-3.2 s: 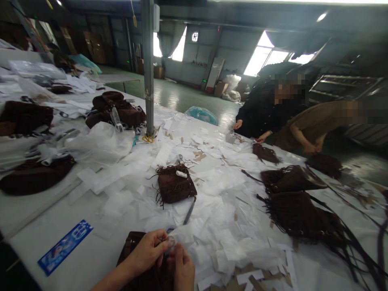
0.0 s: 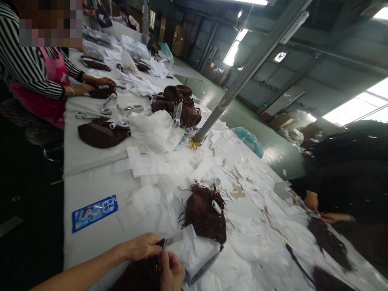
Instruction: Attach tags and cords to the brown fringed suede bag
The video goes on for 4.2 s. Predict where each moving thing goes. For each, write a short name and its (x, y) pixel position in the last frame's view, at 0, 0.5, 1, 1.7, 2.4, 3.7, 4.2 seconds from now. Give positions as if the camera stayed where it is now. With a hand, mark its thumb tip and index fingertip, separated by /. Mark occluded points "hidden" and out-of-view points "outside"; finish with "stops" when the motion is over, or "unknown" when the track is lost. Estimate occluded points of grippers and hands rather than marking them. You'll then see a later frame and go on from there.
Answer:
brown fringed suede bag: (141, 275) (142, 274) (144, 274) (147, 280) outside outside outside
translucent plastic strap sleeve: (182, 239) (180, 244) (180, 245) (188, 237) (167, 271) (177, 273) (195, 270)
left hand: (165, 252)/(162, 257) (166, 242)/(164, 242) (166, 241)/(165, 241) (160, 260)/(166, 251) (161, 273)/(164, 287) (148, 273)/(150, 275) (178, 273)/(182, 256)
right hand: (167, 249)/(161, 257) (166, 249)/(159, 260) (175, 240)/(170, 254) (171, 248)/(165, 257) (175, 273)/(161, 274) (204, 265)/(202, 266) (198, 269)/(195, 275)

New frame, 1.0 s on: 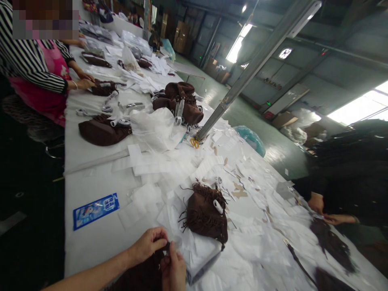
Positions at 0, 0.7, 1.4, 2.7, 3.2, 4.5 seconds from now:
brown fringed suede bag: (144, 273) (147, 279) outside outside outside outside
translucent plastic strap sleeve: (181, 245) (188, 237) (167, 270) (177, 273) (196, 271) (184, 285)
left hand: (167, 240)/(165, 240) (161, 259)/(166, 250) (161, 273)/(163, 287) (148, 272)/(150, 274) (179, 273)/(182, 256) (186, 287)/outside
right hand: (176, 240)/(170, 253) (171, 248)/(165, 256) (175, 273)/(161, 273) (205, 265)/(203, 266) (199, 269)/(195, 275) outside/(187, 276)

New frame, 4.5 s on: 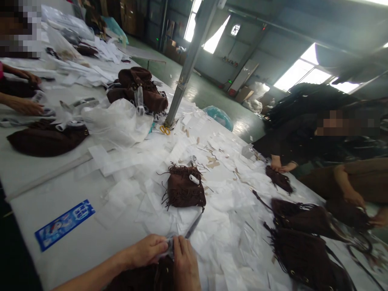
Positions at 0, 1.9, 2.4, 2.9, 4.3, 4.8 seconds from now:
brown fringed suede bag: (149, 277) (153, 279) (151, 280) (159, 281) (163, 287) (162, 289)
translucent plastic strap sleeve: (170, 245) (163, 253) (160, 262) (162, 266) (162, 279) (167, 270)
left hand: (170, 244)/(164, 256) (164, 249)/(161, 249) (163, 255)/(155, 263) (162, 263)/(164, 261) (158, 273)/(158, 275) (161, 269)/(160, 272)
right hand: (182, 253)/(172, 238) (161, 259)/(166, 258) (157, 269)/(163, 269) (157, 269)/(159, 266) outside/(166, 265) (169, 283)/(167, 271)

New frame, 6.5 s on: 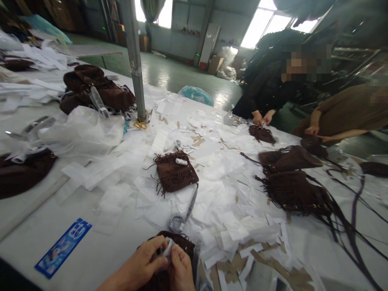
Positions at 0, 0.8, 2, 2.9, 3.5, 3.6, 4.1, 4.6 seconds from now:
brown fringed suede bag: (165, 264) (166, 262) (166, 275) (164, 271) (162, 270) stops
translucent plastic strap sleeve: (167, 247) (167, 245) (158, 245) (146, 228) (149, 230) (151, 230) (157, 240) (158, 244)
brown and white cardboard strip: hidden hidden hidden (192, 245) (160, 244) (160, 243) (160, 239) (159, 236)
left hand: (165, 258)/(168, 255) (165, 253)/(168, 254) (158, 247)/(160, 242) (146, 219)/(150, 225) (150, 224)/(152, 232) (151, 225)/(151, 233) (158, 238)/(158, 246) (159, 243)/(159, 249)
right hand: (172, 245)/(164, 244) (174, 243)/(166, 241) (223, 262)/(218, 269) (195, 255)/(192, 259) (162, 248)/(162, 257) (162, 246)/(161, 255) (162, 240)/(159, 249) (163, 244)/(161, 252)

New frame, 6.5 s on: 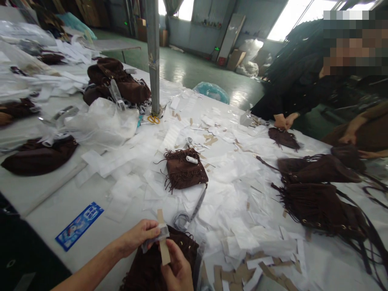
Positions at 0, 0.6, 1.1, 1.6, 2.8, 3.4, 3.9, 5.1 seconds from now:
brown fringed suede bag: (160, 262) (159, 265) (157, 269) (158, 269) (157, 270) stops
translucent plastic strap sleeve: (160, 233) (165, 252) (158, 252) (157, 250) (163, 255) (166, 257) (165, 253) (154, 259)
brown and white cardboard strip: (163, 237) (166, 243) (161, 242) (162, 249) (168, 243) (168, 251) (166, 243) (163, 243)
left hand: (162, 229)/(160, 239) (166, 257)/(159, 264) (165, 251)/(159, 260) (165, 229)/(160, 245) (162, 254)/(165, 257) (162, 256)/(164, 264) (163, 253)/(159, 259) (165, 243)/(167, 251)
right hand: (163, 263)/(165, 242) (169, 246)/(165, 247) (165, 259)/(160, 241) (164, 256)/(158, 245) (169, 243)/(168, 232) (173, 244)/(166, 247) (171, 233)/(167, 229) (167, 258)/(161, 250)

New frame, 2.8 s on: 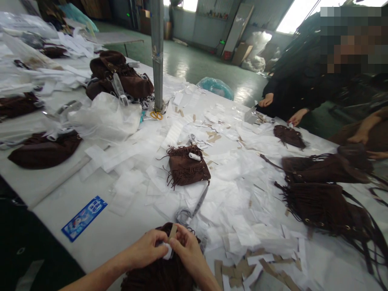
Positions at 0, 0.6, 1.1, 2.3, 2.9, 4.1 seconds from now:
translucent plastic strap sleeve: (166, 250) (169, 251) (168, 247) (157, 253) (160, 256) (156, 252)
brown and white cardboard strip: (171, 238) (171, 246) (169, 238) (165, 238) (169, 238) (165, 247)
left hand: (165, 248)/(168, 252) (165, 250)/(167, 258) (165, 247)/(161, 253) (167, 238)/(170, 246) (171, 247)/(170, 252) (166, 235)/(165, 250)
right hand: (171, 238)/(171, 228) (176, 239)/(169, 242) (174, 229)/(169, 224) (170, 252)/(163, 244) (171, 255)/(163, 243) (172, 253)/(162, 252)

